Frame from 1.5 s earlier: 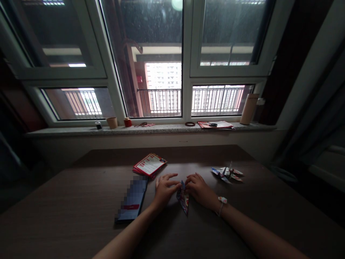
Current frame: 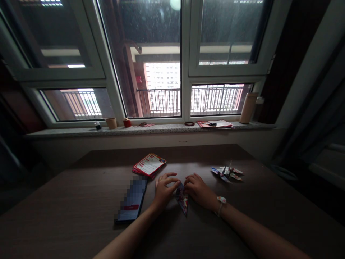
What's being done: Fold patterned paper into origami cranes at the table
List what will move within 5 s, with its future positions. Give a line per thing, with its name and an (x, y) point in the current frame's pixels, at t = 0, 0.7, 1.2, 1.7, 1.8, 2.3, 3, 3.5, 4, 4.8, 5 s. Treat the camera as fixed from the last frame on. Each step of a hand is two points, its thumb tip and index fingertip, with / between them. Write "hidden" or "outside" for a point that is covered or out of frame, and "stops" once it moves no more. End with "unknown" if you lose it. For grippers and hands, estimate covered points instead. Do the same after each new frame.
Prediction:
left hand: (180, 182)/(180, 183) (179, 182)/(180, 182) (178, 185)/(179, 184) (177, 187)/(179, 188) (177, 188)/(179, 188) (180, 187)/(179, 191) (180, 188)/(179, 189) (180, 188)/(181, 187) stops
right hand: (186, 191)/(184, 191) (185, 192)/(183, 192) (188, 186)/(187, 187) (189, 186)/(187, 187) (189, 187)/(187, 188) (187, 187)/(188, 188) (183, 187)/(184, 187) (184, 188)/(183, 186) stops

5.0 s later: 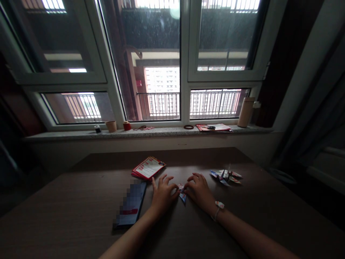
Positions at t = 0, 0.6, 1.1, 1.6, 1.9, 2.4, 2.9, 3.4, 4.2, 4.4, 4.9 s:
left hand: (178, 192)/(178, 190) (181, 196)/(178, 191) (186, 205)/(179, 188) (181, 205)/(178, 190) (176, 196)/(177, 189) (178, 195)/(178, 193) (176, 191)/(177, 191) (176, 192)/(177, 191) (182, 201)/(179, 188) (179, 197)/(180, 187) (178, 196)/(180, 187)
right hand: (186, 191)/(184, 188) (185, 193)/(184, 189) (184, 197)/(183, 189) (185, 202)/(184, 188) (184, 201)/(184, 187) (186, 193)/(185, 189) (186, 190)/(184, 190) (186, 192)/(184, 189) (186, 193)/(183, 189) (185, 195)/(184, 188) (184, 205)/(184, 186)

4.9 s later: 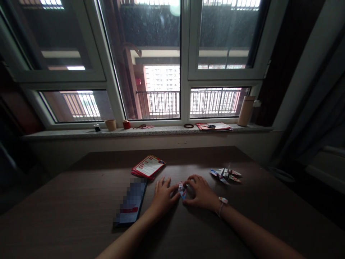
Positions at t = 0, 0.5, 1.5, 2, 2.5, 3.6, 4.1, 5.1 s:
folded patterned origami paper: (182, 191) (184, 195) (184, 198) (184, 197) (183, 197) (183, 192) stops
right hand: (184, 203)/(184, 185) (186, 192)/(185, 190) (183, 187)/(184, 187) (186, 188)/(183, 187) (188, 188)/(183, 188) (189, 187)/(184, 188) (185, 186)/(184, 186) (185, 190)/(183, 189)

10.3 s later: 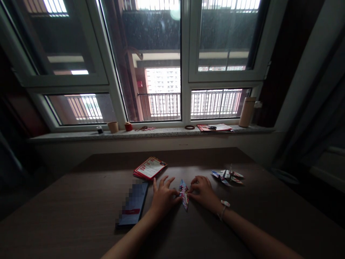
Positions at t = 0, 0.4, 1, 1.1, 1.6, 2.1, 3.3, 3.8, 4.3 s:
left hand: (181, 199)/(180, 196) (181, 196)/(179, 196) (179, 196)/(181, 193) (179, 194)/(182, 188) (175, 192)/(177, 190) (175, 188)/(177, 181) (176, 191)/(179, 187) (178, 193)/(179, 185) (177, 193)/(180, 189)
right hand: (187, 195)/(189, 193) (187, 195)/(190, 194) (187, 195)/(187, 189) (187, 195)/(186, 190) (188, 193)/(186, 191) (190, 189)/(190, 191) (191, 188)/(187, 190) (193, 191)/(184, 192) (188, 195)/(183, 192)

